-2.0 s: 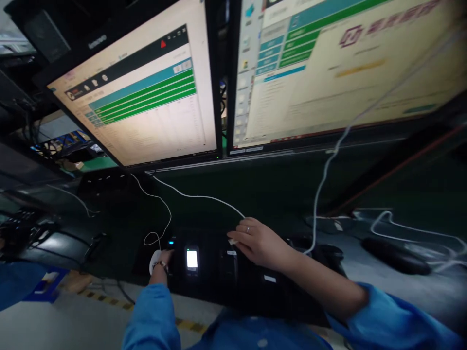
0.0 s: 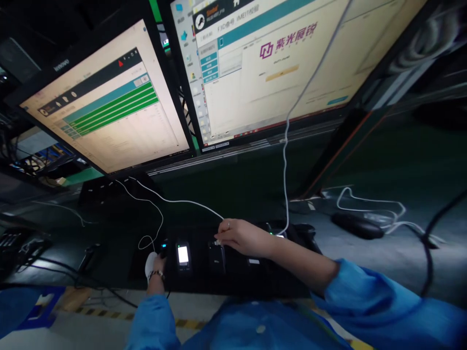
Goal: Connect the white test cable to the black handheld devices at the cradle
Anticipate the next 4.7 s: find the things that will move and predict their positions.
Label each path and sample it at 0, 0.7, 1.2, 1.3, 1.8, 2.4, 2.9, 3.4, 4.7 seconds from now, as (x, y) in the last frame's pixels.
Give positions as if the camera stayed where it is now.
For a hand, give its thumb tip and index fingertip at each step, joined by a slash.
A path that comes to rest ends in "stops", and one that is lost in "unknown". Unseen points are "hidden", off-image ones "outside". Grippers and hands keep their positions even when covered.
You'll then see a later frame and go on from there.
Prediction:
black handheld phone: (216, 258) (209, 254) (191, 269) (193, 271) (194, 268) (193, 268) (192, 270) (192, 270) (208, 229)
white test cable: (181, 201) (181, 202) (175, 209) (176, 209) (177, 208) (168, 210) (174, 210) (176, 210) (168, 206)
black barcode scanner with blue light: (164, 248) (164, 248) (164, 248) (164, 248) (164, 248) (164, 248) (164, 248) (164, 248) (149, 254)
left hand: (165, 251)/(164, 251) (217, 260)/(211, 255) (178, 259)/(197, 246) (178, 260)/(201, 247) (182, 253)/(200, 251) (182, 250)/(204, 262) (178, 255)/(201, 261) (178, 256)/(201, 260) (156, 250)/(159, 258)
right hand: (221, 241)/(214, 241) (219, 247)/(217, 250) (214, 264)/(205, 267) (214, 267)/(204, 273) (216, 264)/(214, 274) (211, 266)/(213, 279) (210, 262)/(213, 274) (211, 263)/(214, 272) (212, 240)/(215, 242)

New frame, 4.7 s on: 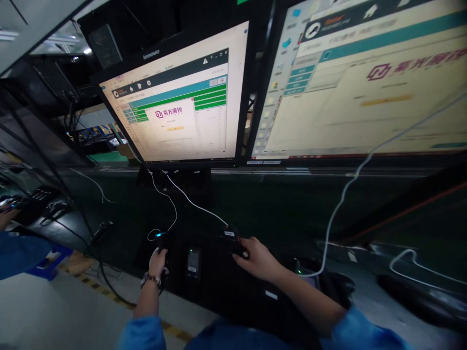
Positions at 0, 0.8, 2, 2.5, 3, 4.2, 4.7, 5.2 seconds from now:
black handheld phone: (233, 241) (232, 248) (232, 246) (209, 258) (209, 268) (213, 270) (219, 258) (223, 251)
white test cable: (194, 204) (194, 206) (199, 207) (197, 210) (196, 217) (201, 209) (199, 202) (197, 201)
black barcode scanner with blue light: (161, 244) (210, 281) hidden (179, 254) stops
left hand: (168, 243)/(169, 252) (222, 297)/(218, 289) unknown
right hand: (234, 253)/(237, 256) (232, 260)/(233, 258) (235, 258)/(233, 260) (214, 265)/(212, 255) (223, 278)/(228, 280) (227, 284)/(226, 286) (225, 263)/(224, 259) (296, 283)/(275, 269)

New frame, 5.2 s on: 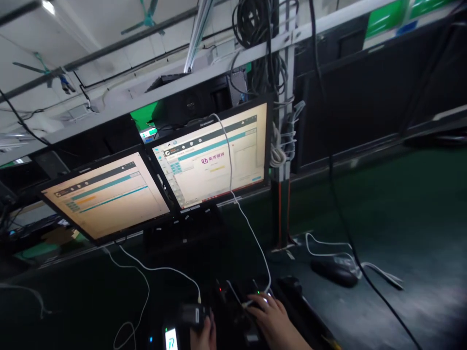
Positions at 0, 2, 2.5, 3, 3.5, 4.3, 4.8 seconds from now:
black handheld phone: (231, 302) (241, 326) (236, 339) (230, 344) (238, 325) (244, 335) (235, 331)
white test cable: (233, 194) (263, 183) stops
black barcode scanner: (294, 294) hidden (299, 296) (301, 285) (278, 309) (304, 281) (299, 288)
left hand: (208, 314)/(200, 313) (258, 345)/(238, 323) (250, 344)/(233, 329) (227, 328)/(230, 331) (242, 338)/(240, 309) (243, 336)/(236, 320) (232, 327)/(240, 328)

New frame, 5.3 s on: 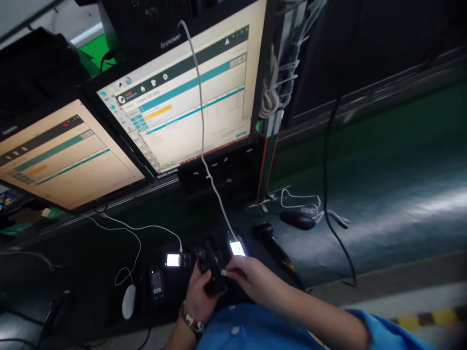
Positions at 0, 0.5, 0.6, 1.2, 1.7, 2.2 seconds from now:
black handheld phone: (209, 268) (210, 266) (210, 265) (204, 269) (193, 269) (195, 267)
white test cable: (206, 167) (223, 151) (220, 150) (208, 156) (199, 155) (202, 155)
left hand: (211, 268)/(207, 257) (215, 274)/(208, 255) (215, 275)/(208, 256) (209, 276)/(205, 258) (198, 271)/(191, 255) (203, 273)/(186, 253)
right hand: (227, 269)/(226, 276) (230, 274)/(222, 279) (230, 275)/(223, 280) (220, 275)/(216, 283) (212, 276)/(204, 273) (209, 265)/(212, 274)

